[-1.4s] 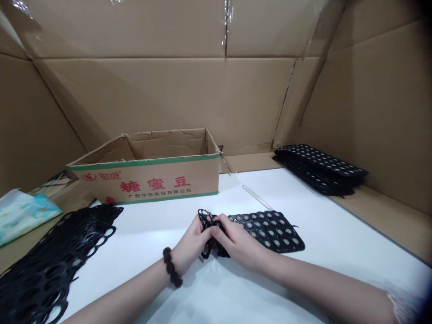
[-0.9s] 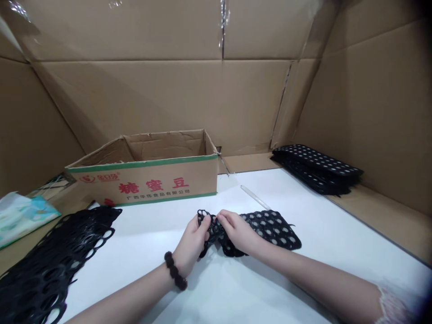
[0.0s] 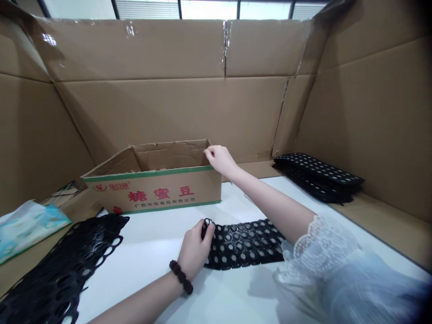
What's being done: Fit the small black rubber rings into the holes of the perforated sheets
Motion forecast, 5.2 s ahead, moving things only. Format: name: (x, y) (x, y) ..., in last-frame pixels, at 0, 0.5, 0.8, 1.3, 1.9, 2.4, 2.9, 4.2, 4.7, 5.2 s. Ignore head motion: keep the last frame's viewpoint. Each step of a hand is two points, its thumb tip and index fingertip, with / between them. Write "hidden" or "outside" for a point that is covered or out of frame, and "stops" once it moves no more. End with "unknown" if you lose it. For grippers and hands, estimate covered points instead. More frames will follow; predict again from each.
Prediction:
black perforated rubber sheet: (244, 243) (250, 243) (245, 240) (246, 240) (239, 240) (246, 235) (246, 235) (245, 233) (244, 233) (239, 236)
left hand: (214, 225)/(211, 235) (212, 223)/(212, 231) (214, 224)/(216, 228) (214, 227)/(216, 230) (213, 226)/(215, 232) (218, 225)/(218, 228) (216, 225)/(217, 229) (212, 227)/(210, 231) stops
right hand: (206, 150)/(207, 158) (213, 235)/(218, 230) (216, 229)/(216, 232) (217, 227)/(215, 229) (250, 195)/(246, 200) (222, 229)/(223, 233) (218, 238)/(221, 239) (229, 227)/(227, 229) (224, 228)/(221, 228) (240, 205)/(237, 209)

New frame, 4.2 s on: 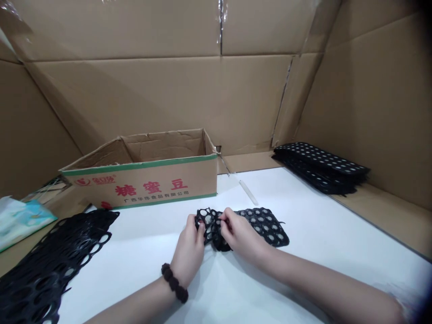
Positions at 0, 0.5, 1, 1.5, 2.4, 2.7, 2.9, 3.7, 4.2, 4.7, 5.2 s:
black perforated rubber sheet: (240, 229) (239, 229) (234, 232) (236, 230) (235, 228) (235, 227) (234, 229) stops
small black rubber ring: hidden hidden (233, 199) (191, 139) hidden hidden hidden hidden hidden hidden hidden
right hand: (224, 223)/(221, 224) (218, 224)/(215, 224) (235, 198)/(233, 203) (195, 139)/(195, 138) (205, 236)/(212, 241) (203, 238)/(207, 247) (212, 222)/(217, 235) (201, 222)/(214, 229) (214, 227)/(220, 240) (215, 236)/(217, 239) (211, 229)/(215, 239)

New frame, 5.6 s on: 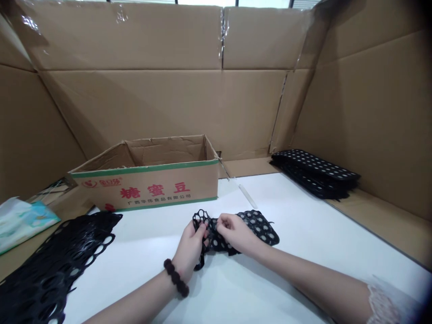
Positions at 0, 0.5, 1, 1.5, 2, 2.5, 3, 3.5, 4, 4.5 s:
black perforated rubber sheet: (234, 233) (232, 236) (229, 239) (231, 240) (232, 240) (227, 240) (229, 241) (226, 240) (228, 241) (224, 241)
small black rubber ring: hidden hidden (224, 205) (210, 216) (233, 148) hidden hidden hidden hidden hidden
small black rubber ring: hidden hidden hidden hidden hidden hidden hidden (218, 215) (227, 210) (235, 205)
left hand: (210, 222)/(205, 231) (210, 225)/(207, 231) (204, 219)/(206, 228) (207, 223)/(211, 224) (204, 223)/(205, 226) (204, 216)/(201, 224) (205, 216)/(205, 230) (209, 220)/(206, 232) (209, 220)/(208, 236) (204, 218)/(203, 230)
right hand: (222, 221)/(223, 227) (208, 224)/(210, 229) (224, 204)/(223, 209) (208, 219)/(207, 222) (239, 146)/(232, 150) (206, 167)/(204, 173) (206, 225)/(211, 231) (220, 210)/(223, 219) (212, 230)/(217, 238) (235, 205)/(233, 213)

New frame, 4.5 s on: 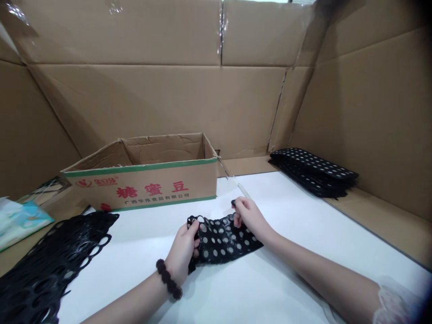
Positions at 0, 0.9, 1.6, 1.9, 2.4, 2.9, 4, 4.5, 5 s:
small black rubber ring: (234, 203) hidden hidden hidden hidden (252, 149) hidden hidden hidden
left hand: (202, 216)/(201, 228) (210, 224)/(205, 224) (213, 225)/(208, 229) (213, 225)/(208, 228) (211, 230)/(207, 227) (212, 226)/(203, 223) (201, 225)/(205, 223) (204, 221)/(207, 223) (206, 222)/(209, 225)
right hand: (234, 203)/(232, 211) (218, 234)/(218, 239) (221, 225)/(218, 235) (214, 237)/(216, 240) (217, 219)/(218, 227) (254, 139)/(243, 138) (201, 233)/(206, 224) (220, 208)/(215, 214) (208, 226)/(209, 234)

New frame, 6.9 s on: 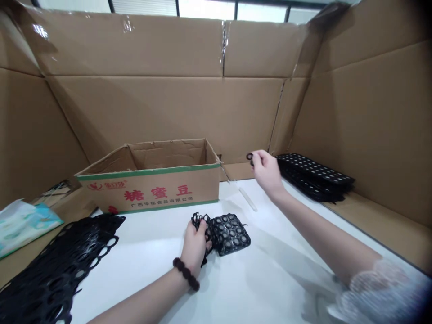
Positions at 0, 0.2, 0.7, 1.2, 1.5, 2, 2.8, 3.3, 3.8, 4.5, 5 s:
black perforated rubber sheet: (222, 235) (221, 235) (219, 236) (218, 237) (229, 242) (226, 244) (228, 242) (228, 243) (225, 244) (228, 236) (222, 233)
small black rubber ring: (250, 157) (211, 138) hidden hidden hidden hidden hidden hidden hidden hidden hidden
left hand: (207, 218)/(204, 226) (205, 224)/(203, 227) (203, 227)/(200, 227) (204, 226)/(205, 227) (212, 231)/(212, 232) (214, 232)/(213, 231) (213, 235)/(213, 232) (220, 231)/(216, 241) (227, 238)/(223, 247) (225, 235)/(221, 239) (218, 232)/(212, 239)
right hand: (255, 151)/(251, 158) (215, 133)/(211, 140) (200, 146)/(203, 158) (220, 227)/(220, 220) (231, 222)/(237, 225) (215, 235)/(217, 225) (223, 222)/(224, 221) (244, 199)/(243, 200) (225, 232)/(229, 239) unknown

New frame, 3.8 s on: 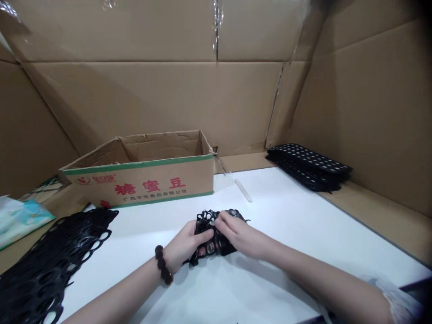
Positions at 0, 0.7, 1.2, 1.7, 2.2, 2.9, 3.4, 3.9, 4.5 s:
black perforated rubber sheet: (216, 235) (220, 227) (214, 224) (215, 223) (217, 222) (209, 221) (199, 221) (195, 224) (200, 236)
small black rubber ring: hidden (225, 254) (225, 254) (222, 288) (223, 266) hidden hidden hidden hidden
left hand: (218, 230)/(214, 238) (216, 227)/(212, 231) (209, 224)/(204, 231) (203, 219)/(199, 226) (202, 218)/(201, 220) (191, 208)/(184, 200) (182, 205)/(180, 196) (189, 213)/(188, 209) (199, 221)/(205, 226)

